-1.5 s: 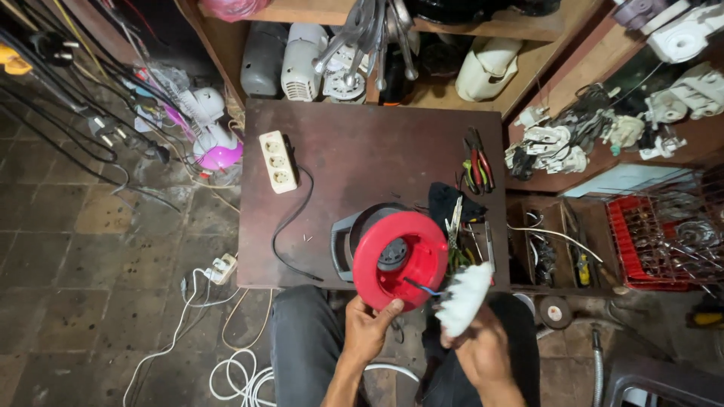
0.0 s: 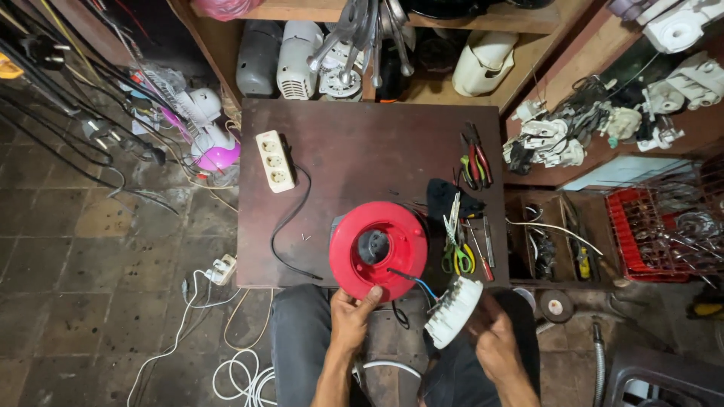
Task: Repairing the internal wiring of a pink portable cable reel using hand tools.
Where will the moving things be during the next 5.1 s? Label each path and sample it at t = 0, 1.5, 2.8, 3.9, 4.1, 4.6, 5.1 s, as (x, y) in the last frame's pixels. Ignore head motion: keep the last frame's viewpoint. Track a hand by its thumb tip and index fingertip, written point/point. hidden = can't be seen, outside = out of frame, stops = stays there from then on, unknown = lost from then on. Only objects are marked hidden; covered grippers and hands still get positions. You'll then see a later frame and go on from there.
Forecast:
pink cable reel: (378, 251) (358, 246) (379, 252) (380, 260) stops
round white socket plate: (454, 312) (363, 321) (379, 254) (389, 259) (407, 249) (411, 249) (400, 254)
left hand: (379, 288)/(375, 286) (362, 289)/(357, 275) (383, 300)/(380, 298) (382, 298)/(381, 290) (380, 295)/(380, 289) (384, 293)/(384, 290) (386, 293)/(386, 288)
right hand: (462, 312)/(467, 287) (397, 331)/(400, 312) (402, 280)/(391, 284) (411, 286)/(405, 276) (423, 282)/(418, 272) (430, 281)/(424, 270) (421, 283)/(413, 273)

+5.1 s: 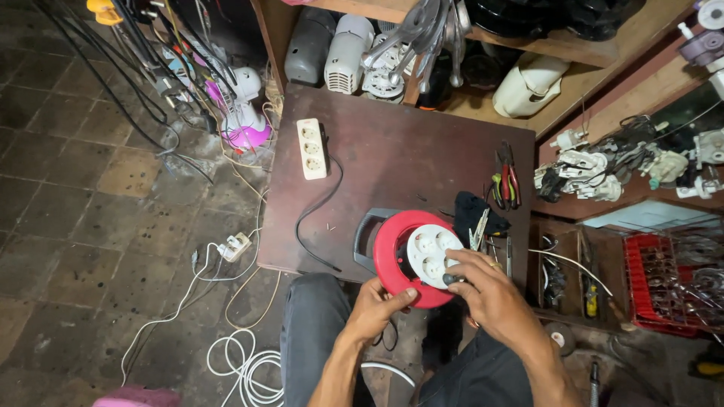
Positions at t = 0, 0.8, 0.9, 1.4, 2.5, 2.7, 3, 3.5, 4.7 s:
pink cable reel: (414, 259) (419, 257) (420, 258) (418, 259) (404, 252) (404, 239) (409, 234) (407, 236) (402, 243)
round white socket plate: (436, 256) (458, 263) (459, 263) (449, 258) (411, 221) (406, 210) (392, 208) (389, 216) (365, 228)
left hand: (416, 292)/(414, 287) (429, 302)/(421, 300) (429, 301)/(422, 300) (421, 295)/(424, 291) (393, 262)/(400, 263) (390, 247)/(396, 254) (385, 248)/(403, 247) (395, 260)/(365, 253) (391, 253)/(395, 244)
right hand: (454, 287)/(446, 276) (474, 297)/(470, 283) (473, 296)/(470, 283) (465, 291)/(461, 280) (431, 235)/(422, 226) (433, 223)/(434, 206) (421, 262)/(425, 254) (416, 262)/(418, 251) (416, 276)/(413, 265)

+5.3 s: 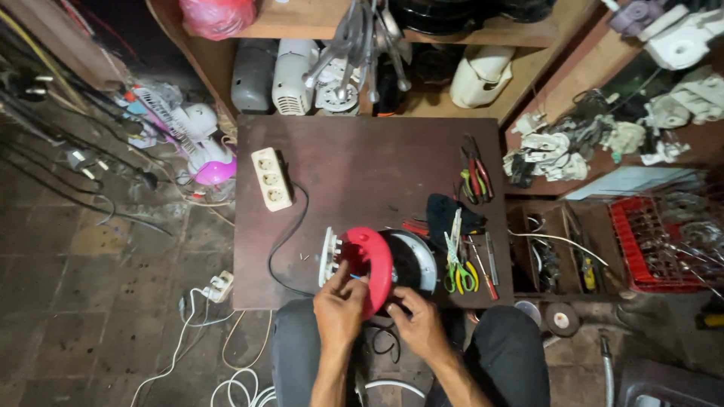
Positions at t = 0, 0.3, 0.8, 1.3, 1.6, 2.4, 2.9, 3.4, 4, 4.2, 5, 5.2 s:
pink cable reel: (373, 269) (368, 270) (361, 272) (363, 275) (379, 292) (385, 297) (387, 297) stops
round white socket plate: (329, 257) (325, 256) (312, 262) (327, 239) (326, 244) (349, 241) (352, 242) (354, 244) (355, 240) (360, 242) stops
left hand: (361, 282)/(344, 263) (360, 283)/(352, 275) (358, 280)/(345, 262) (366, 272)/(347, 253) (351, 272)/(345, 256) (369, 279)/(359, 269) (373, 279)/(364, 270) (379, 285)/(365, 275) (373, 275)/(368, 270) (373, 275)/(369, 267) (379, 277)/(370, 270) (376, 278)/(363, 269)
right hand: (392, 307)/(389, 294) (415, 237)/(412, 231) (390, 211)/(388, 209) (371, 268)/(371, 267) (384, 281)/(386, 272) (375, 288)/(374, 284) (381, 284)/(384, 279) (384, 285)/(388, 279) (382, 287)/(383, 284) (377, 285)/(377, 276) (387, 278)/(387, 273) (386, 278)/(385, 272)

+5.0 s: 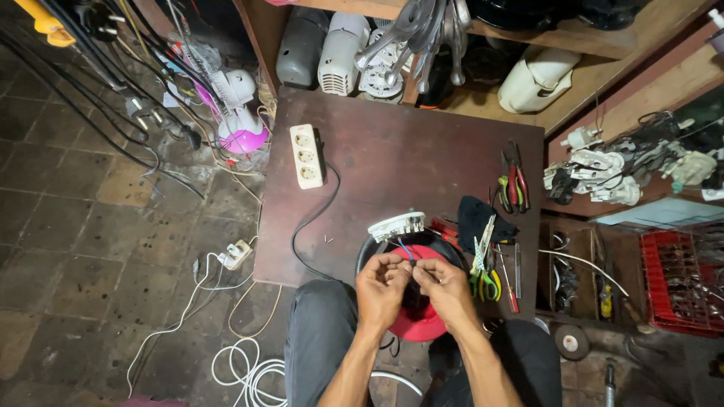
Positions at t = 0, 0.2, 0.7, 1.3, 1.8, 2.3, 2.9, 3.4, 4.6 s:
round white socket plate: (396, 225) (398, 227) (395, 228) (400, 226) (387, 227) (391, 233) (382, 231) (376, 233) (385, 228)
left hand: (410, 268)/(401, 259) (406, 269)/(393, 258) (403, 266)/(385, 253) (401, 261)/(392, 253) (397, 263)/(378, 265) (399, 269)/(375, 274) (404, 270)/(388, 274) (402, 272)/(388, 274) (400, 265)/(382, 276)

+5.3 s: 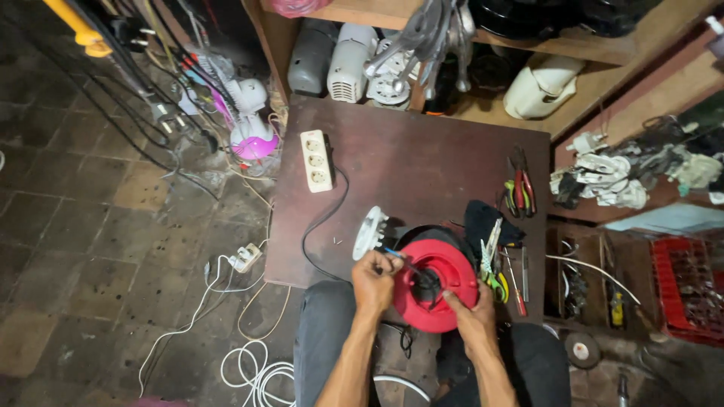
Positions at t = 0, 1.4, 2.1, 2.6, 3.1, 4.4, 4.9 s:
pink cable reel: (434, 285) (437, 263) stops
round white socket plate: (369, 233) (372, 216) stops
green-handled scissors: (490, 263) (492, 262) (496, 268) (498, 273) (403, 323) (382, 339) (387, 336)
black cloth: (489, 224) (489, 224) (489, 224) (489, 224) (469, 232) (475, 238) (475, 238)
short black cable piece: (313, 227) (313, 227) (343, 228) (343, 247) (347, 255) (366, 254) (370, 254)
left hand: (395, 260)/(388, 272) (296, 273)/(298, 266) (340, 276)/(339, 276) (313, 293)/(314, 283) (329, 291)/(326, 290) (357, 307)/(364, 290) (363, 311)/(371, 292)
right hand: (448, 291)/(467, 279) (487, 298)/(493, 291) (489, 300)/(504, 288) (500, 299)/(502, 284) (410, 338)/(416, 319) (396, 351)/(383, 335) (398, 348)/(387, 335)

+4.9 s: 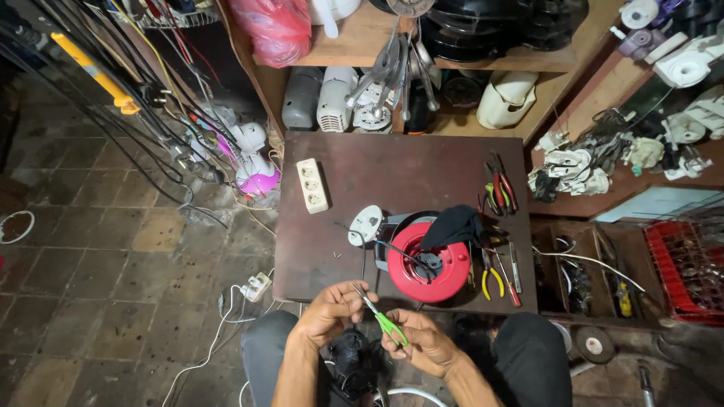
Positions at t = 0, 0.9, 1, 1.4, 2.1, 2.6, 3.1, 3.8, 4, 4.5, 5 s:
green-handled scissors: (382, 319) (473, 200) (489, 199) (533, 235) (516, 278) (433, 385) (434, 394) outside outside (452, 329) (480, 253)
black cloth: (455, 227) (449, 228) (452, 226) (488, 235) (491, 243) stops
short black cable piece: (364, 254) (340, 177) (327, 150) (334, 208) stops
thin wire strand: hidden (288, 132) (280, 110) (311, 185) (360, 292) (395, 330) (401, 346) (397, 380) (407, 369) (380, 332) (372, 290)
left hand: (362, 303)/(368, 287) (289, 138)/(272, 121) (281, 112)/(263, 95) (312, 189)/(306, 178) (343, 291)/(342, 282) (388, 329)/(390, 315) (399, 351)/(393, 324) (396, 387)/(387, 354) (406, 375)/(398, 346) (377, 333)/(373, 327) (370, 286)/(369, 291)
right hand: (395, 332)/(386, 325) (469, 219)/(494, 200) (481, 213)/(512, 201) (514, 245)/(541, 244) (508, 299)/(522, 282) outside/(434, 392) outside/(435, 399) outside outside (463, 351)/(458, 335) (488, 251)/(483, 247)

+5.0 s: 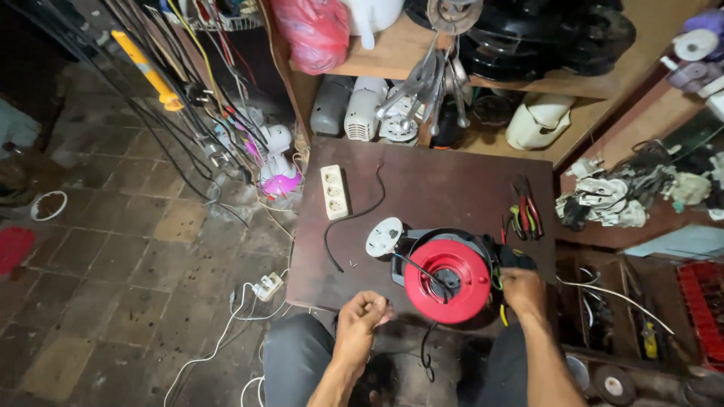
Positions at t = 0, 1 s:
green-handled scissors: (499, 277) (492, 256)
thin wire strand: (387, 304) (425, 272)
left hand: (385, 300)/(383, 305) (423, 273)/(424, 275)
right hand: (508, 276)/(503, 271) (429, 279)/(427, 278)

